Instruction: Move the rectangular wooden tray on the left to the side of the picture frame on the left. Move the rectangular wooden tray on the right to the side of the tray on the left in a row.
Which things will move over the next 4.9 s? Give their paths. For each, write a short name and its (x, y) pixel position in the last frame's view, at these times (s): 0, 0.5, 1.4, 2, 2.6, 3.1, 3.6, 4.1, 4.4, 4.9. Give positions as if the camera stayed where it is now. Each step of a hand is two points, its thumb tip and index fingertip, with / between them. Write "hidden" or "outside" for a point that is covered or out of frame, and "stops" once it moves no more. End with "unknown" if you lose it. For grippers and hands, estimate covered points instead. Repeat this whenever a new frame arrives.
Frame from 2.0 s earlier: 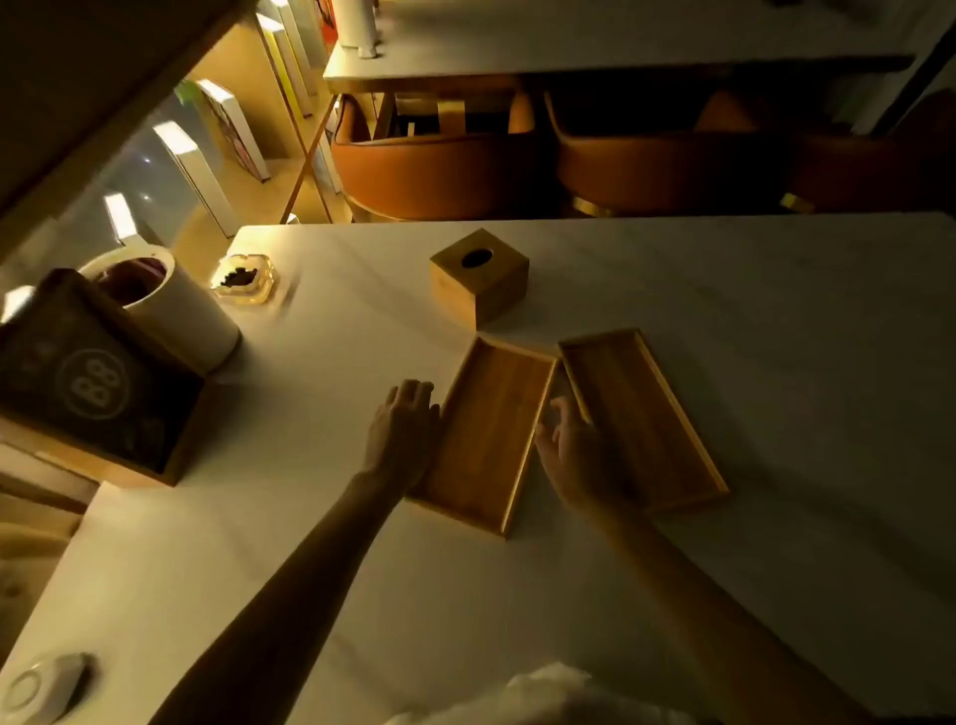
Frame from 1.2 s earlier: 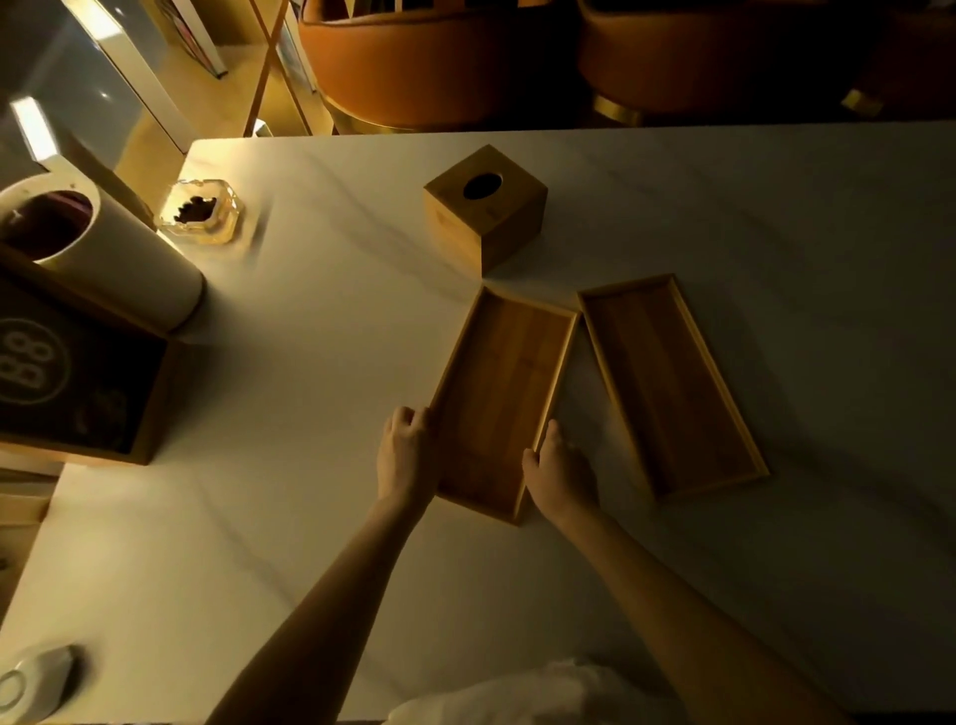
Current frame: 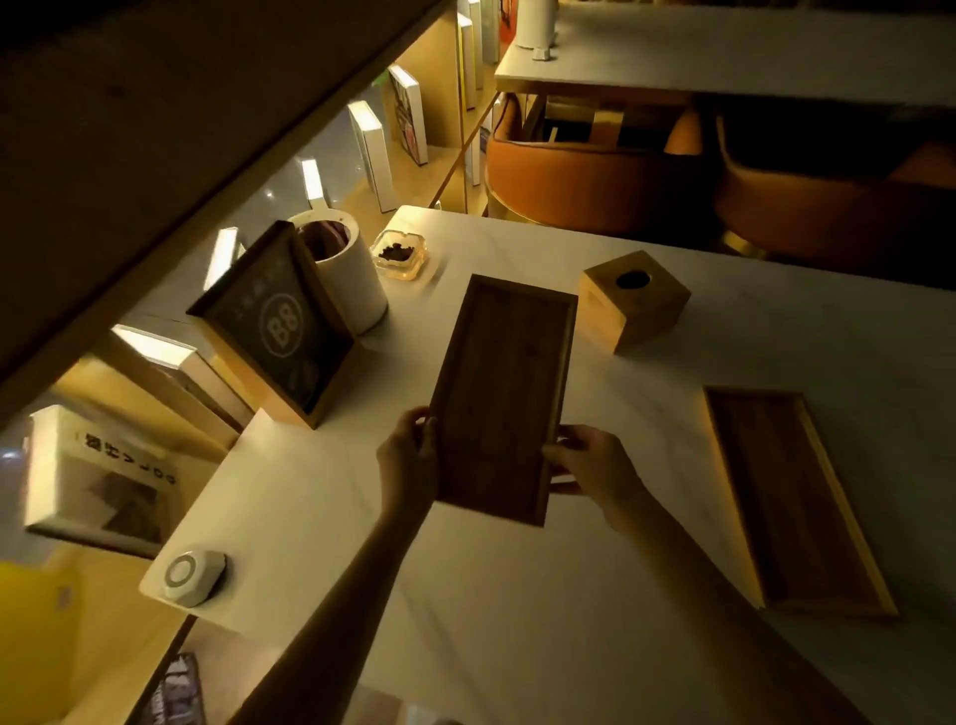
rectangular wooden tray: (503, 398) (401, 372) (403, 382) (402, 381) (398, 370) stops
left hand: (428, 418)/(431, 404) (329, 384)/(337, 376) (334, 418)/(341, 394) (373, 432)/(370, 400) (373, 427)/(368, 400) (372, 425)/(362, 393) (382, 417)/(384, 399) (560, 417)/(556, 395) (686, 462)/(665, 408) (757, 517)/(720, 465)
right hand: (543, 447)/(542, 434) (429, 411)/(439, 404) (429, 413)/(442, 405) (429, 407)/(442, 393) (426, 400)/(443, 379) (421, 394)/(437, 373) (423, 406)/(426, 409) (620, 418)/(627, 405) (756, 467)/(774, 430) (832, 530)/(853, 505)

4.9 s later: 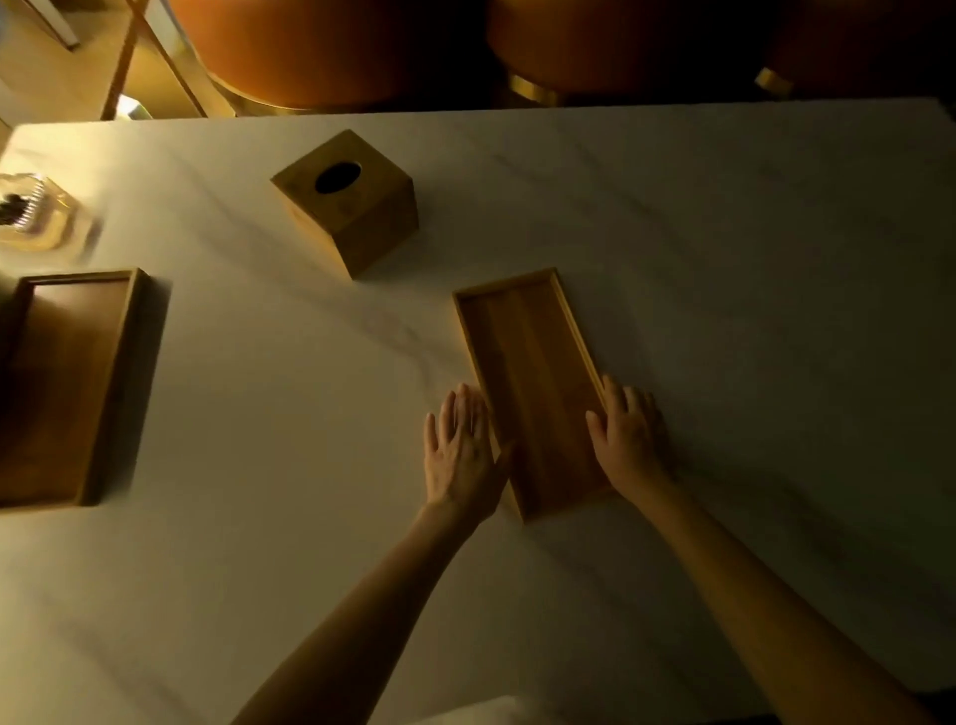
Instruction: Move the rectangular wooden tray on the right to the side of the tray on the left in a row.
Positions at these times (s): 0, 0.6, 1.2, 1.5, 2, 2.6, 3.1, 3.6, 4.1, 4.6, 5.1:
rectangular wooden tray: (539, 392) (528, 387) (333, 375) (236, 375) (212, 379) (214, 376) (210, 378) (214, 376) (208, 369) (198, 373) (188, 377)
left hand: (516, 431)/(478, 383) (474, 427)/(462, 383) (258, 422)/(238, 377) (143, 424)/(133, 380) (125, 415)/(121, 374) (135, 405)/(147, 410) (130, 402)/(136, 419) (71, 479)/(64, 434) (73, 489)/(59, 444) (52, 489)/(56, 443) (74, 488)/(64, 441)
right hand: (592, 413)/(610, 379) (594, 392)/(599, 372) (392, 373)/(395, 353) (279, 373)/(290, 369) (256, 381)/(274, 364) (262, 383)/(283, 361) (260, 388)/(283, 367) (254, 409)/(279, 388) (248, 402)/(271, 394) (237, 413)/(260, 407) (228, 420)/(250, 424)

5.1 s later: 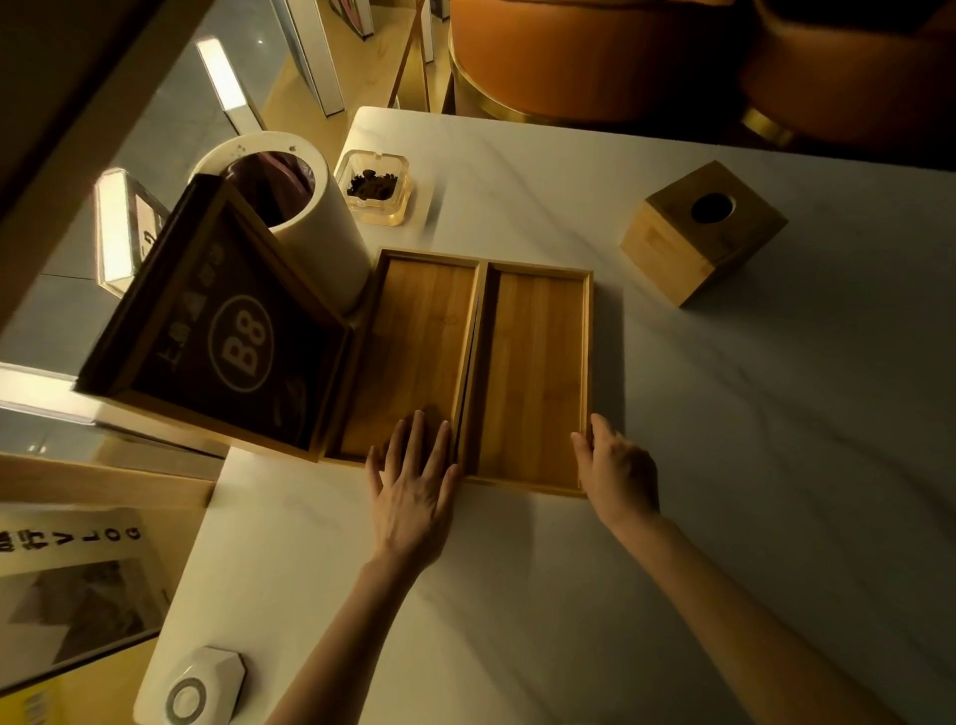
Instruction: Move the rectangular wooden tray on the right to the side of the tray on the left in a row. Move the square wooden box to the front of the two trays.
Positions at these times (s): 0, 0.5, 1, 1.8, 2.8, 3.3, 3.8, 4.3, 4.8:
square wooden tissue box: (702, 230) (702, 230) (702, 230) (702, 230) (730, 211) (709, 234) (467, 431) (311, 562) (290, 563)
left hand: (456, 465)/(439, 416) (459, 466)/(438, 417) (465, 460)/(446, 412) (686, 203)/(654, 180) (704, 208)/(674, 191) unknown
right hand: (576, 428)/(584, 434) (572, 431)/(581, 438) (570, 435)/(587, 433) (794, 222)/(807, 190) (809, 211)/(798, 204) (833, 261)/(817, 258) (581, 467)/(584, 433) (372, 595)/(402, 529) (335, 598)/(372, 536)

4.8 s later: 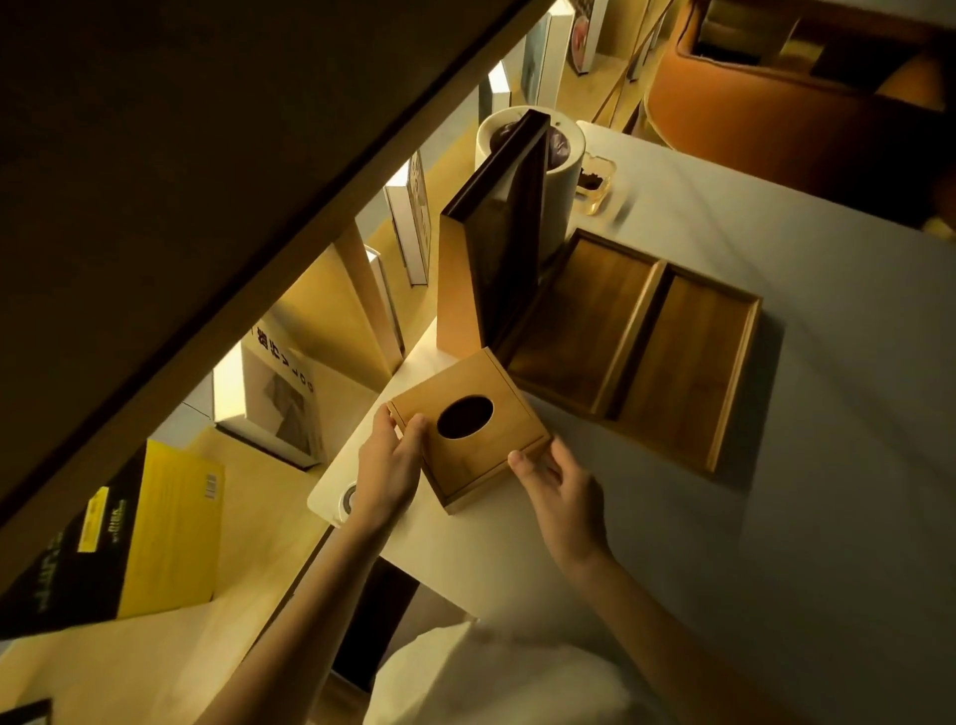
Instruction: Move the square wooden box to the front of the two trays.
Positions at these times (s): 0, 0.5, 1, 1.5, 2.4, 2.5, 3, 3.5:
square wooden tissue box: (469, 426) (474, 426) (468, 425) (461, 424) (457, 415) (453, 410) (431, 385) (423, 375)
left hand: (422, 410)/(411, 394) (415, 416)/(392, 404) unknown
right hand: (511, 457)/(535, 431) (610, 430)/(568, 420) unknown

